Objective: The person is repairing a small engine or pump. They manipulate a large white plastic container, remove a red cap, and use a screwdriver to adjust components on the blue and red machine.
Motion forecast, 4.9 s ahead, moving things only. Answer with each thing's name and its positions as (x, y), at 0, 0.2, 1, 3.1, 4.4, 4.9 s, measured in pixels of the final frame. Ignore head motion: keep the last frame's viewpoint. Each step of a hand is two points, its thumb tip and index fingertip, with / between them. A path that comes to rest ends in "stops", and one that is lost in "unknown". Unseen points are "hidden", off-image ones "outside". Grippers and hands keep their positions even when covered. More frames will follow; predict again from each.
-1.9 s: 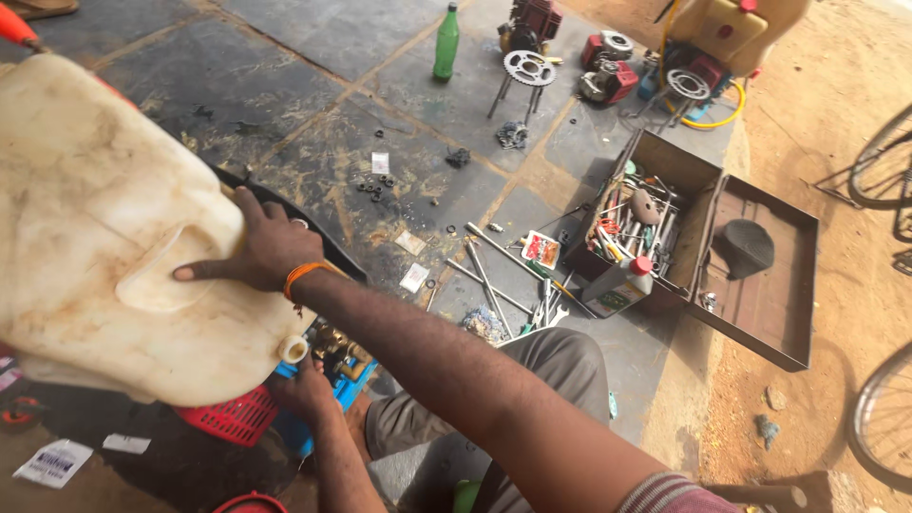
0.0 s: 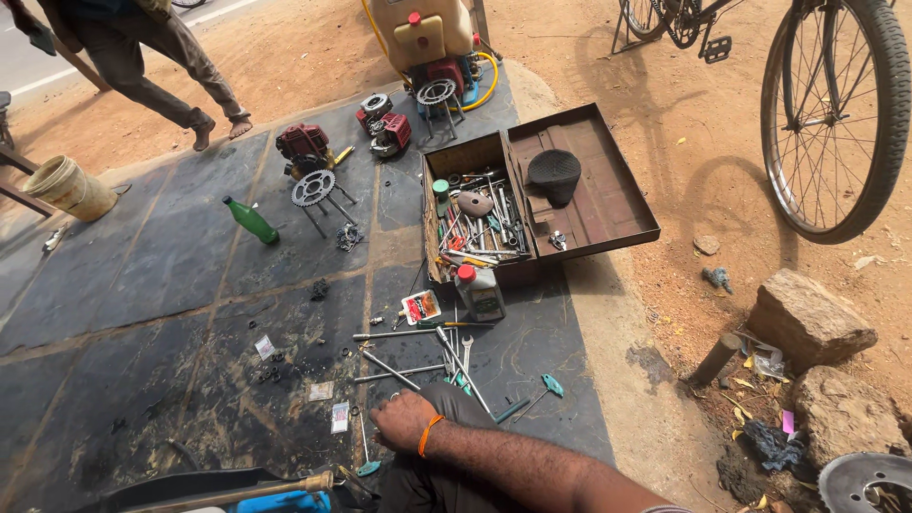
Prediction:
right hand: (375, 444)/(381, 418) (378, 442)/(385, 415) (417, 400)/(412, 386) (415, 425)/(418, 402) outside/(264, 489) (442, 434)/(436, 390)

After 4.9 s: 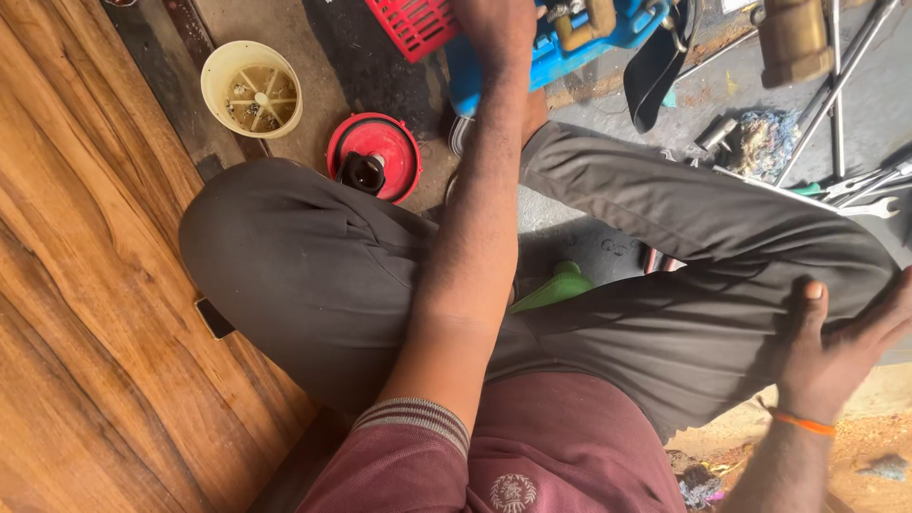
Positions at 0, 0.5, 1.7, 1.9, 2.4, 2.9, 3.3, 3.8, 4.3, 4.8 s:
screwdriver with green handle and yellow shaft: outside outside outside outside (860, 236) (646, 246) (613, 51) outside outside outside
right hand: (813, 279)/outside (827, 268)/(910, 259) (910, 201)/outside (901, 173)/outside (882, 226)/(868, 196) (602, 299)/(601, 264) (637, 151)/(666, 110) (604, 15)/outside outside outside

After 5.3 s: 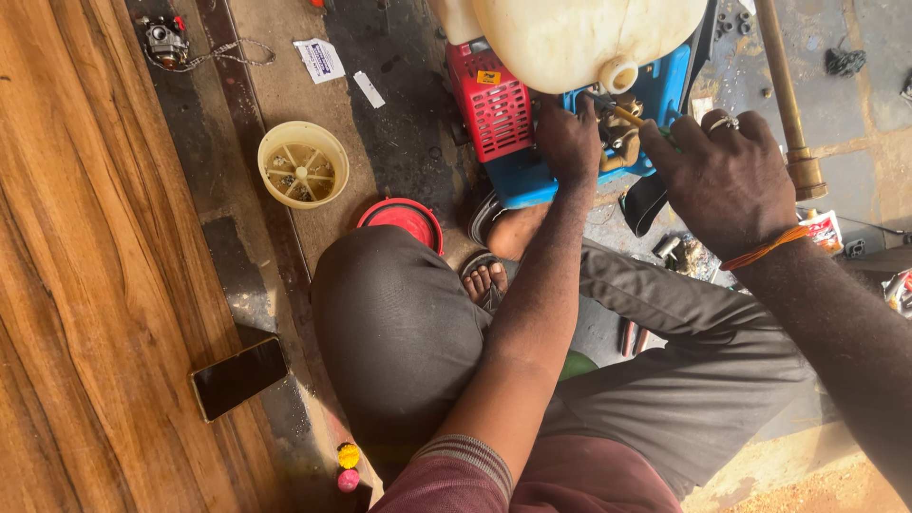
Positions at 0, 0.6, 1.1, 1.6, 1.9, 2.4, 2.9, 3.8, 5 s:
right hand: (666, 168)/(653, 127) (661, 152)/(655, 129) (648, 158)/(662, 134) (637, 139)/(654, 146) (648, 146)/(670, 144) (647, 159)/(663, 130) (641, 179)/(658, 153) (637, 150)/(645, 147) (644, 162)/(641, 135)

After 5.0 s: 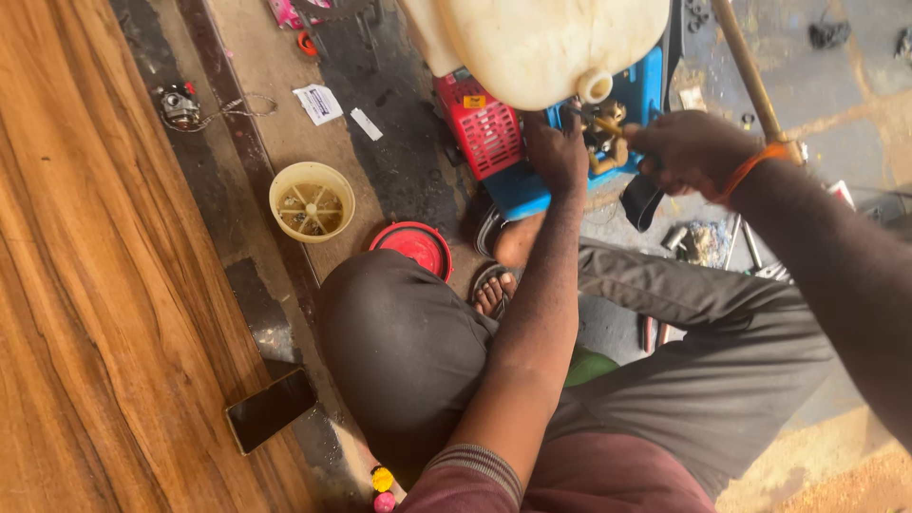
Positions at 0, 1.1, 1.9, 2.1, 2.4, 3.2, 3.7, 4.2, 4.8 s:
power sprayer with white tank, red engine and blue base: (549, 68) (546, 80) (546, 74) (544, 78) (549, 86) (543, 83) (536, 80) (537, 80) (525, 74)
screwdriver with green handle and yellow shaft: (610, 128) (601, 132) (605, 132) (598, 125) (609, 135) (598, 138) (593, 126) (594, 138) (591, 127)
right hand: (634, 160)/(628, 135) (617, 154)/(627, 157) (626, 159)/(634, 164) (632, 165)/(642, 148) (623, 171)/(615, 162) (610, 142)/(600, 167) (622, 157)/(630, 141) (603, 158)/(596, 162) (616, 162)/(627, 139)

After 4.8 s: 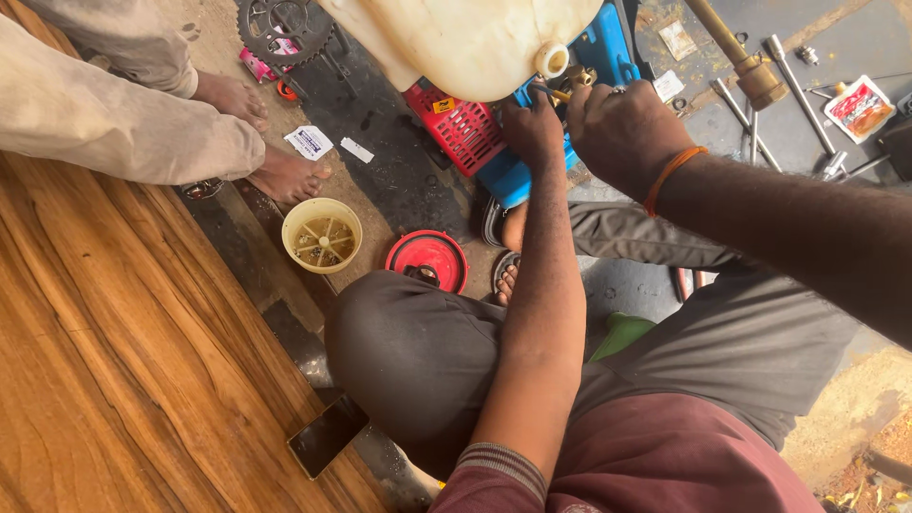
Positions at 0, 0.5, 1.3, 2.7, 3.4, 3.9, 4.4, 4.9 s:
power sprayer with white tank, red engine and blue base: (492, 60) (493, 54) (468, 47) (509, 66) (516, 72) (512, 74) (500, 51) (516, 61)
screwdriver with green handle and yellow shaft: (561, 95) (573, 108) (719, 204) (572, 105) (567, 110) (562, 115) (588, 125) (697, 195)
left hand: (537, 77)/(515, 87) (537, 84)/(522, 91) (525, 78)/(517, 85) (539, 71)/(525, 81) (537, 85)/(522, 91) (539, 86)/(530, 92) (536, 83)/(517, 90) (566, 107)/(554, 105)
right hand: (594, 124)/(600, 98) (582, 123)/(575, 149) (729, 231)/(728, 233) (602, 140)/(601, 113) (583, 139)/(603, 131) (575, 125)/(574, 151) (611, 141)/(595, 157) (714, 222)/(711, 218)

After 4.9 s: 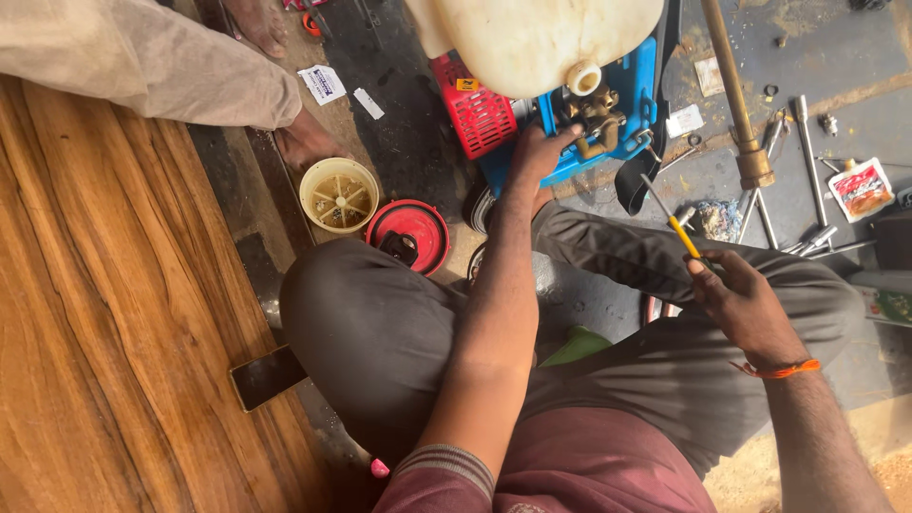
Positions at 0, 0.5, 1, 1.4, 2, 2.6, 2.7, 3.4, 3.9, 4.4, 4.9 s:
power sprayer with white tank, red engine and blue base: (549, 60) (591, 91) (583, 85) (581, 84) (548, 87) (537, 93) (540, 95) stops
screwdriver with green handle and yellow shaft: (684, 238) (660, 249) (649, 235) (636, 198) (539, 213) (541, 188) (542, 188) (536, 187) stops
left hand: (585, 119)/(574, 114) (602, 156)/(585, 140) (598, 159)/(583, 131) (590, 170)/(556, 172) (530, 233)/(528, 233) (532, 207)/(528, 185) (532, 210)/(528, 187) (522, 214)/(522, 186) (515, 188)/(520, 215) (515, 187)/(522, 207) (520, 193)/(517, 192)
right hand: (691, 268)/(690, 263) (667, 277)/(668, 270) (656, 266)/(671, 250) (652, 233)/(636, 224) (597, 189)/(592, 190) (589, 191)/(580, 193) (579, 190)/(567, 193) (566, 176)/(556, 182) (567, 176)/(556, 180) (610, 182)/(608, 169) (596, 181)/(612, 175)

